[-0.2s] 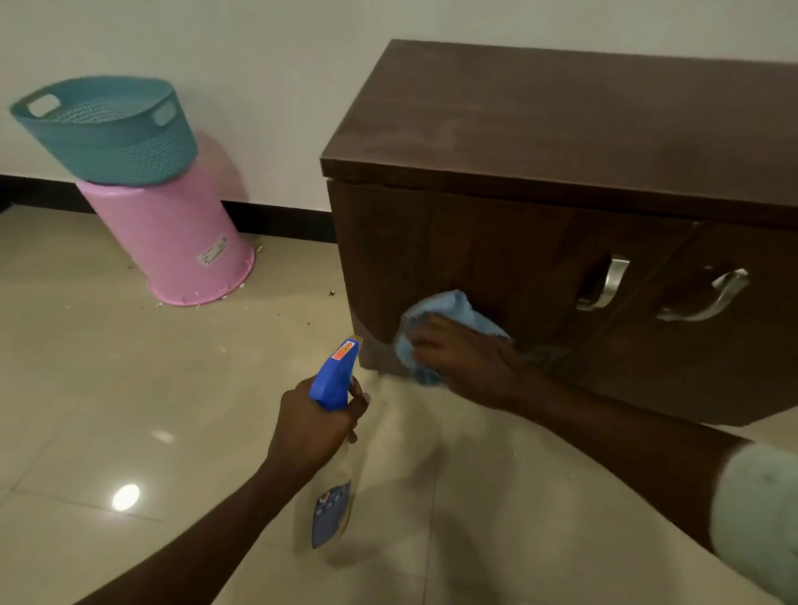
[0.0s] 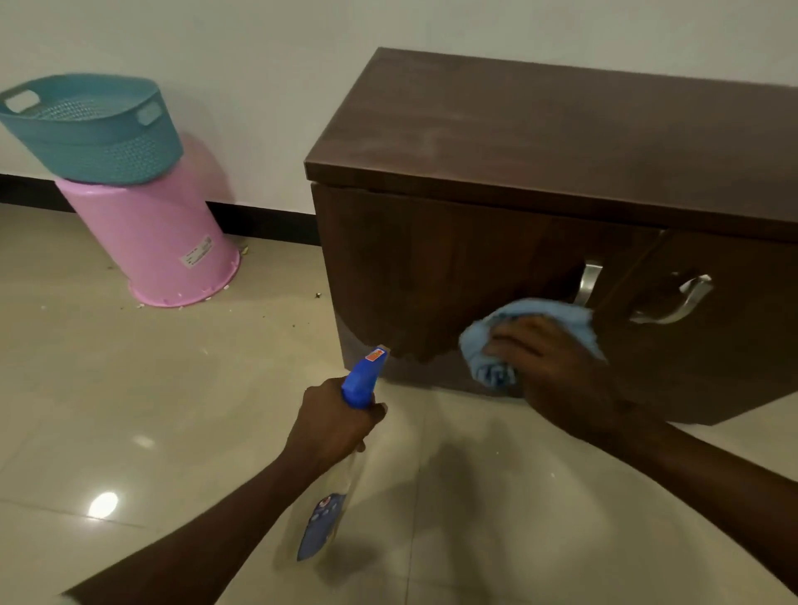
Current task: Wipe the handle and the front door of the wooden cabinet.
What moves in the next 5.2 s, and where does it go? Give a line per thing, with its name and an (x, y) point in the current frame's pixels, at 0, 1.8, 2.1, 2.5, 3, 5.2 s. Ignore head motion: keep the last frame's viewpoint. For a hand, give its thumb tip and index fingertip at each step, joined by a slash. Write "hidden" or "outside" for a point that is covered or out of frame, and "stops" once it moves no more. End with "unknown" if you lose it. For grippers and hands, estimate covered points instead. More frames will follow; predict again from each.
clear spray bottle with blue nozzle: (339, 459) (357, 479) (327, 487) (303, 489) (307, 485) (408, 429)
light blue rag: (521, 334) (435, 374) (442, 374) (432, 375) (336, 324) (570, 338)
left hand: (381, 406)/(368, 406) (402, 415)/(392, 408) (372, 422)/(362, 417) (343, 413)/(335, 409) (340, 414)/(330, 412) (452, 385)/(443, 367)
right hand: (521, 359)/(495, 352) (435, 388)/(434, 375) (448, 395)/(448, 405) (435, 392)/(435, 397) (343, 355)/(338, 340) (574, 349)/(564, 325)

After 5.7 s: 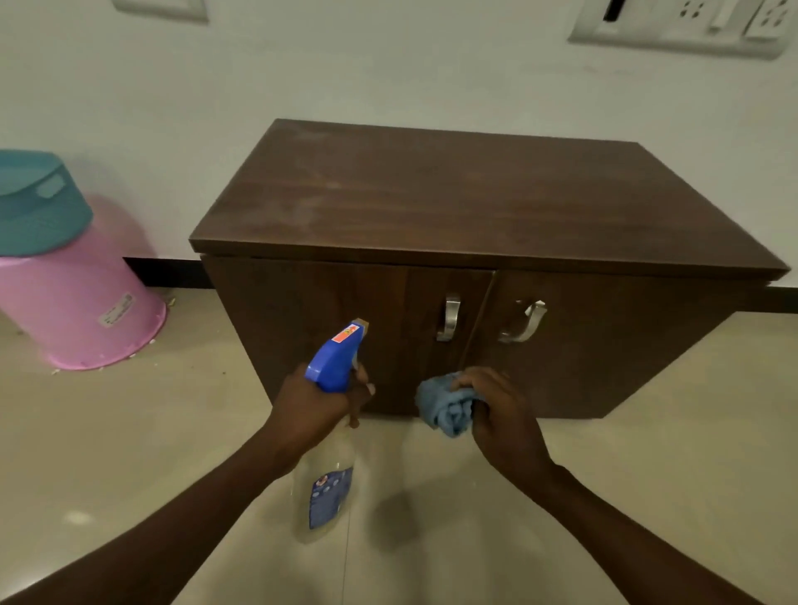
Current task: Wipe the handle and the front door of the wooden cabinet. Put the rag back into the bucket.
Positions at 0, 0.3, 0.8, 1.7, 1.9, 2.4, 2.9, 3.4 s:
clear spray bottle with blue nozzle: (330, 437) (335, 374) (264, 283) outside outside outside outside outside
light blue rag: (446, 403) (477, 325) (544, 243) (372, 18) (266, 7) (23, 42) outside outside
left hand: (368, 392)/(362, 382) (380, 329)/(369, 318) (350, 191)/(311, 185) outside outside outside outside outside
right hand: (474, 399)/(454, 386) (498, 336)/(486, 311) (573, 237)/(565, 222) outside outside (44, 24)/(46, 10) outside outside/(6, 169)

